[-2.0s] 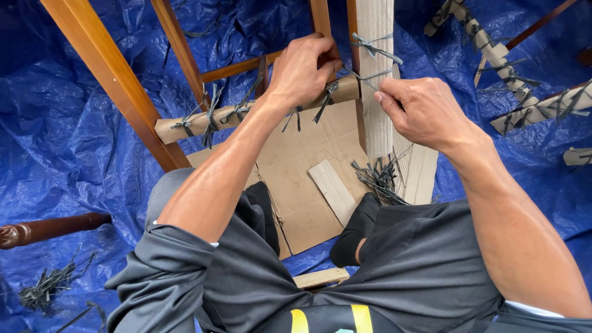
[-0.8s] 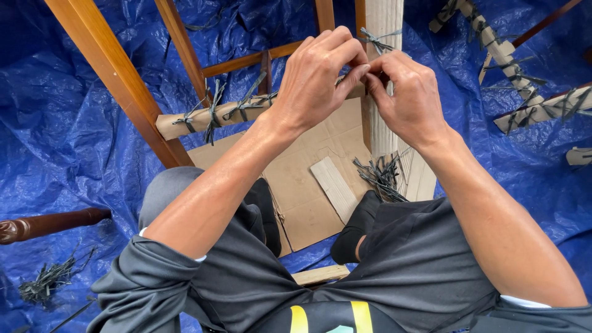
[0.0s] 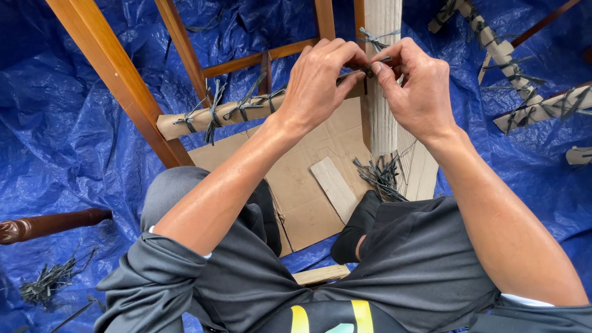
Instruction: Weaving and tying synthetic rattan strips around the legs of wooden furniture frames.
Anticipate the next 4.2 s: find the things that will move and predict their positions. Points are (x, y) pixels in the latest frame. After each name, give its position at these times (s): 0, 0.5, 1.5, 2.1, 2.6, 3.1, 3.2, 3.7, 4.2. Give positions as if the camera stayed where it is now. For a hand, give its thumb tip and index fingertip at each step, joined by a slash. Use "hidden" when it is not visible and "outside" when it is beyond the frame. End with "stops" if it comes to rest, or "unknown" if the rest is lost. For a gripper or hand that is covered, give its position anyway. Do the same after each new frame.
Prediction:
left hand: (358, 74)/(361, 67) (362, 74)/(362, 70) (364, 78)/(359, 78) (365, 74)/(359, 74) (361, 75)/(357, 77) (358, 74)/(356, 68) (360, 74)/(356, 64) (360, 67)/(357, 65) (350, 68)/(347, 68)
right hand: (376, 67)/(377, 64) (379, 67)/(382, 64) (377, 72)/(376, 73) (378, 72)/(373, 70) (376, 76)/(372, 66) (380, 70)/(383, 68) (378, 69)/(384, 67) (379, 83)/(389, 64) (389, 79)/(395, 84)

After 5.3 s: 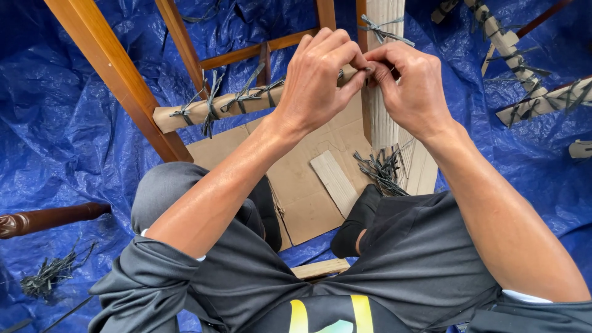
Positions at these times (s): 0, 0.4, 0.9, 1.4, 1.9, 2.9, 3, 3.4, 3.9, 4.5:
left hand: (363, 71)/(358, 72) (360, 77)/(365, 52) (358, 70)/(351, 72) (361, 65)/(367, 63) (366, 67)/(365, 66) (368, 60)/(373, 54) (368, 59)/(375, 54) (368, 61)/(368, 58) (370, 61)/(369, 57) (357, 56)/(359, 52)
right hand: (369, 66)/(367, 63) (368, 66)/(371, 69) (376, 62)/(372, 62) (376, 70)/(372, 68) (375, 75)/(375, 71) (380, 60)/(384, 56) (382, 60)/(384, 57) (381, 64)/(387, 62) (382, 65)/(385, 63) (384, 71)/(389, 73)

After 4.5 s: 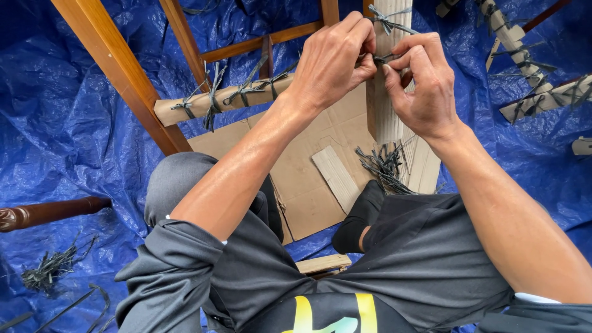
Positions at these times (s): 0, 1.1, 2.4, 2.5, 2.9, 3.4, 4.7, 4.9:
grey synthetic rattan strip: (381, 59) (397, 53) stops
bundle of grey rattan strips: (382, 166) (382, 166) (393, 162) (406, 156) (462, 137) (444, 147) (429, 164) (429, 164)
grey synthetic rattan strip: hidden hidden hidden hidden hidden (423, 101) (463, 84) (481, 102)
left hand: (362, 52)/(364, 47) (379, 56)/(380, 50) (410, 83)/(417, 79) (411, 86)/(417, 83) (421, 106)/(435, 93) (420, 86)/(412, 85) (400, 62)/(398, 57) (372, 105)/(369, 101)
right hand: (389, 67)/(394, 69) (430, 36)/(434, 36) (401, 164)/(409, 158) (410, 159)/(416, 153) (463, 139)/(457, 143) (447, 141)/(445, 148) (456, 79)/(444, 86) (473, 63)/(457, 64)

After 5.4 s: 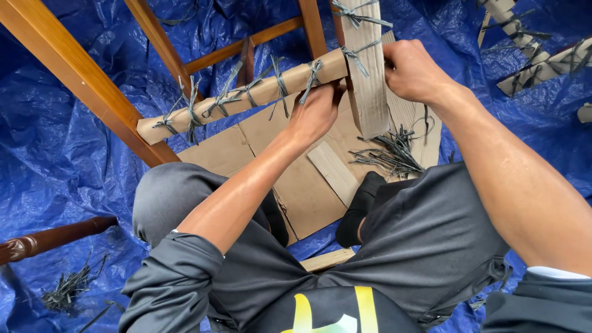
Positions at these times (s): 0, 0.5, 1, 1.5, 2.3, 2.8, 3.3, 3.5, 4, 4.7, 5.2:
grey synthetic rattan strip: (370, 74) (383, 55) (387, 88) (357, 86) (357, 93) (359, 87) (365, 75) (365, 73) (358, 74) (354, 91) (352, 86)
left hand: (339, 94)/(336, 98) (329, 93)/(333, 113) (342, 101)/(337, 120) (361, 118)/(353, 126) (339, 90)/(351, 83) (351, 85)/(351, 100) (332, 83)/(330, 92) (329, 81)/(330, 87) (327, 78)/(334, 77) (357, 112)/(353, 112) (356, 86)/(352, 80)
right hand: (384, 70)/(375, 62) (415, 52)/(408, 45) (394, 88)/(383, 84) (373, 86)/(363, 79) (355, 94)/(360, 99) (362, 86)/(360, 94) (383, 71)/(389, 74) (391, 68)/(396, 71) (383, 77)/(383, 78) (359, 82)/(359, 84) (356, 86)/(356, 89)

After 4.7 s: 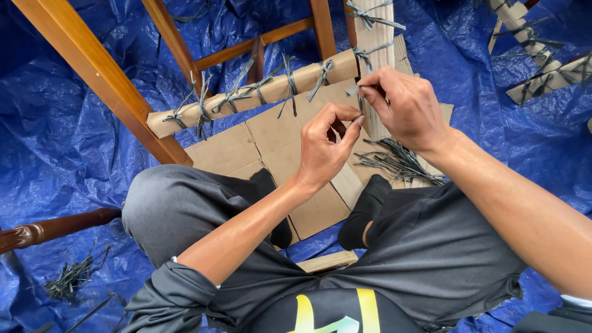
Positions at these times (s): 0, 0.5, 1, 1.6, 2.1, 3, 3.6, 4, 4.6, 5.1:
grey synthetic rattan strip: (359, 95) (357, 90) (356, 95) (358, 97) (365, 89) (360, 88) (359, 83) (375, 73) stops
left hand: (361, 116)/(357, 116) (361, 91)/(357, 85) (347, 95)/(348, 93) (354, 93)/(357, 85) (354, 89)/(351, 85) (354, 88)/(354, 83) (343, 80)/(343, 73) (365, 131)/(364, 125) (364, 150)/(365, 147) (357, 153)/(365, 145)
right hand: (364, 87)/(364, 89) (360, 91)/(361, 93) (364, 86)/(361, 88) (364, 97)/(364, 95) (375, 80)/(372, 75) (376, 84)/(368, 80) (384, 90)/(388, 92) (408, 90)/(412, 88) (437, 108)/(441, 111) (430, 114)/(439, 115)

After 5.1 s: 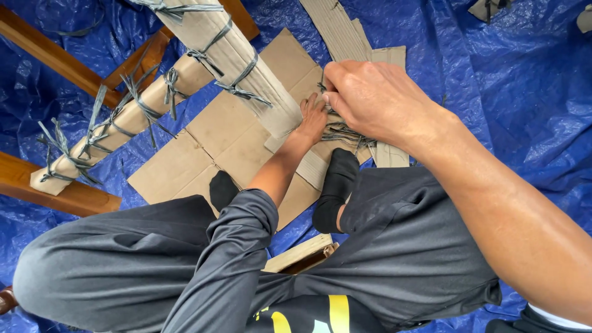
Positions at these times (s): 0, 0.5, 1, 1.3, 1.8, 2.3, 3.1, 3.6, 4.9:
bundle of grey rattan strips: (356, 130) (356, 130) (324, 121) (322, 130) (303, 160) (284, 199) stops
grey synthetic rattan strip: hidden hidden (332, 102) (333, 99) (328, 66) (312, 76) (294, 62) (251, 70) (243, 120)
left hand: (317, 123)/(323, 112) (324, 141)/(332, 126) (316, 128)/(328, 110) (340, 140)/(328, 110) (310, 159)/(306, 156) (245, 69)/(271, 71) (253, 70)/(268, 70) (239, 78)/(247, 72) (237, 159)/(247, 157)
right hand: (333, 93)/(344, 90) (354, 89)/(345, 85) (341, 114)/(332, 121) (333, 109)/(328, 119) (317, 37)/(312, 53) (297, 54)/(291, 51) (297, 62)/(288, 59) (295, 62)/(286, 61) (264, 122)/(259, 120)

